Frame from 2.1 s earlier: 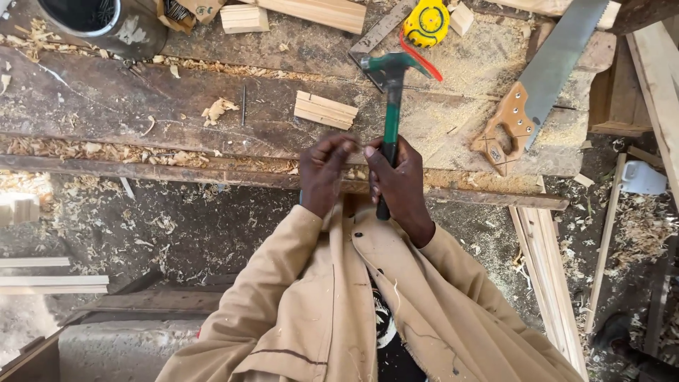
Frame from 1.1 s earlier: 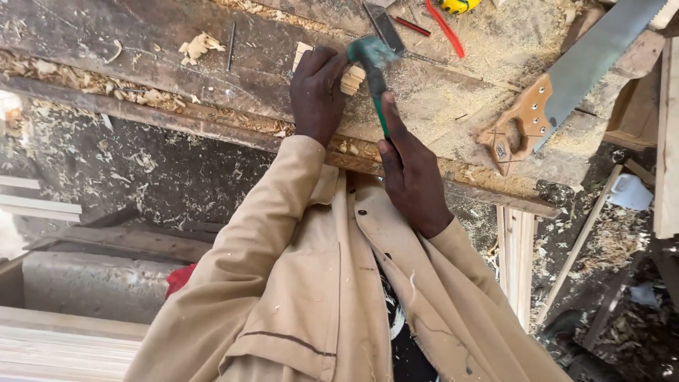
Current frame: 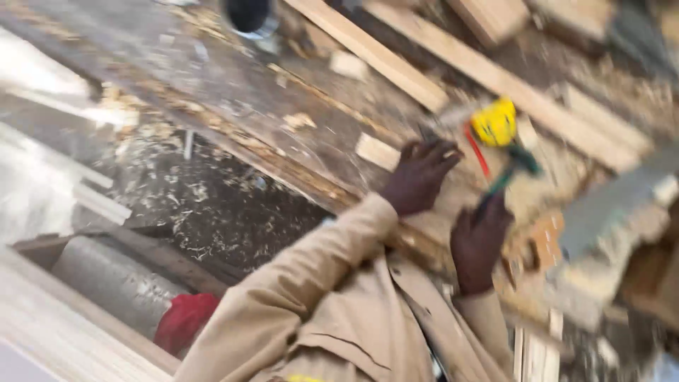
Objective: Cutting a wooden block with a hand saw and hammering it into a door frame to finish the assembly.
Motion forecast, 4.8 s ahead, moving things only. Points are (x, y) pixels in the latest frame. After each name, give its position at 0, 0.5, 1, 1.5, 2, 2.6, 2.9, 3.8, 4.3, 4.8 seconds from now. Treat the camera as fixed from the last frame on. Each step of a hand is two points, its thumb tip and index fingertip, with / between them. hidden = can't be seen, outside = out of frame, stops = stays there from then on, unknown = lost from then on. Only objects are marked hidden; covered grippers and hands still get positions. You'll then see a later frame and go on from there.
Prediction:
green claw hammer: (501, 183) (436, 173) hidden hidden hidden hidden hidden hidden hidden hidden
small moulded wooden block: (378, 151) (281, 99) outside outside outside outside outside outside outside outside
left hand: (431, 168)/(440, 150) (294, 113)/(282, 98) outside outside outside outside outside outside outside outside
right hand: (467, 209)/(493, 189) (352, 110)/(349, 102) outside outside outside outside outside outside outside outside

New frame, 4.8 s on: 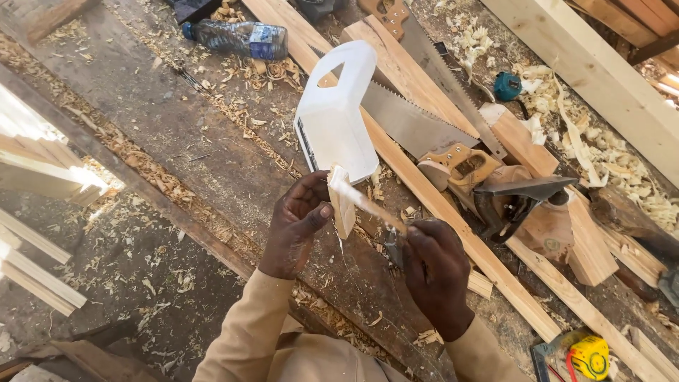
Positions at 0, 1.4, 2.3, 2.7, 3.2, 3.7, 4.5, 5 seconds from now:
small moulded wooden block: (342, 204) (318, 219) (233, 373) outside outside outside outside outside
thin wooden glue stick: (372, 208) (356, 228) (356, 192) hidden hidden hidden hidden hidden
left hand: (331, 211)/(329, 175) (297, 214)/(313, 203) (251, 363)/(224, 354) outside outside outside outside outside
right hand: (403, 237)/(406, 234) (381, 251)/(386, 255) (526, 340)/(538, 335) (510, 359)/(509, 353) outside outside outside outside

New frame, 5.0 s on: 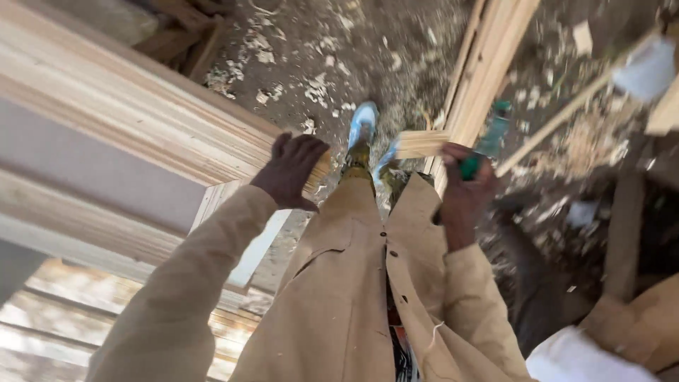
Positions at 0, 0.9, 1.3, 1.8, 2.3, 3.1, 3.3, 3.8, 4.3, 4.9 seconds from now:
green claw hammer: (480, 154) (350, 191) (340, 182) (331, 171) (336, 170) (323, 205) (326, 204) (331, 231) (333, 235) (316, 217)
small moulded wooden block: (422, 144) (327, 182) (327, 181) (321, 186) (322, 185) (320, 188) (323, 190) (318, 189) (322, 196) (322, 194)
left hand: (323, 220)/(327, 146) (335, 202)/(336, 163) (326, 187)/(334, 158) (334, 191)/(338, 163) (329, 191)/(330, 182) (320, 190)/(322, 180) (322, 191)/(326, 183) (320, 191)/(319, 182) (326, 200)/(322, 186) (326, 198)/(321, 186)
right hand: (443, 153)/(447, 154) (338, 186)/(339, 183) (332, 185)/(332, 182) (325, 178)/(327, 185) (324, 180)/(330, 170) (328, 209)/(314, 202) (328, 213)/(318, 205) (327, 245)/(329, 226) (321, 251)/(331, 237) (309, 234)/(315, 214)

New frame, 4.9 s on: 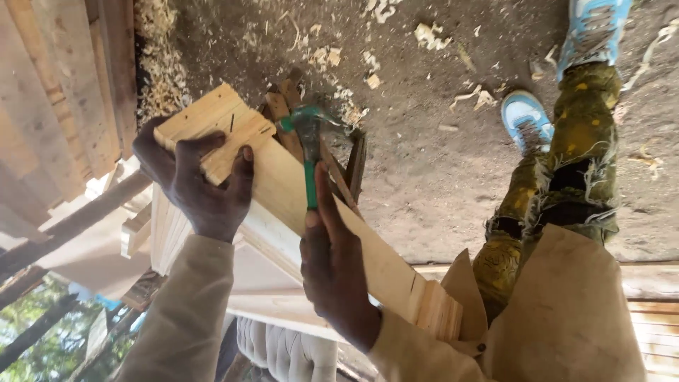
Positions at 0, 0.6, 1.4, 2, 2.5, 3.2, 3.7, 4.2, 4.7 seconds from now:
green claw hammer: (311, 175) (326, 177) (385, 168) (336, 186) (317, 214) (295, 197) (324, 211) (325, 209) (313, 201)
small moulded wooden block: (240, 146) (237, 149) (242, 147) (244, 152) (253, 139) (237, 151) (238, 148) (238, 151) (238, 146)
left hand: (244, 146)/(220, 141) (234, 147)/(210, 142) (181, 165)/(217, 148) (192, 175)/(192, 159) (257, 186)/(238, 145) (224, 197)/(210, 151) (225, 192)/(216, 156) (210, 187)/(206, 149) (153, 161)/(179, 147)
right hand: (313, 218)/(322, 168) (325, 233)/(339, 178) (362, 230)/(398, 177) (334, 230)/(330, 215) (314, 250)/(339, 188) (300, 237)/(308, 179) (318, 268)/(336, 206) (322, 268)/(344, 204) (324, 257)/(325, 213)

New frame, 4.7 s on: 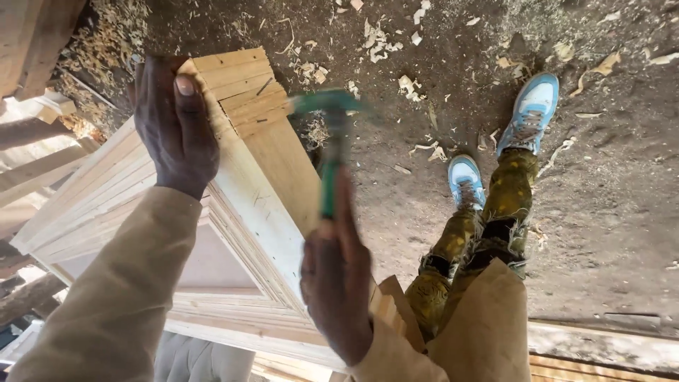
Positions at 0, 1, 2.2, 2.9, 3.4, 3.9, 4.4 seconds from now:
green claw hammer: (330, 175) (385, 136) (368, 75) (517, 46) (335, 86) (335, 130) (315, 138)
left hand: (180, 79)/(198, 80) (180, 73)/(200, 63) (198, 55)/(218, 50) (178, 53)/(212, 55) (171, 41)/(206, 50) (158, 43)/(190, 65) (138, 47)/(181, 76)
right hand: (330, 229)/(333, 191) (374, 201)/(401, 149) (397, 125)/(388, 71) (426, 126)/(426, 79) (368, 142)/(359, 92) (346, 168)/(342, 118) (339, 195)/(335, 132)

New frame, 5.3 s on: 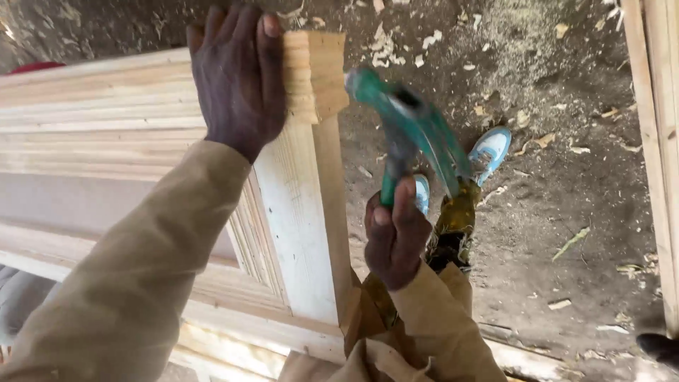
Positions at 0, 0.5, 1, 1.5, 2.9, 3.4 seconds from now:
green claw hammer: (396, 168) (377, 152) (395, 126) (391, 126) (377, 162) (384, 124)
left hand: (269, 34)/(269, 62) (268, 28)/(271, 57) (252, 24)/(269, 35) (255, 23)/(266, 51) (266, 27)/(279, 55) (274, 30)/(291, 44)
right hand: (377, 209)/(388, 177) (378, 196)/(390, 151) (415, 187)/(404, 116) (416, 180)/(410, 109) (375, 204)/(391, 168) (389, 178)/(392, 133)

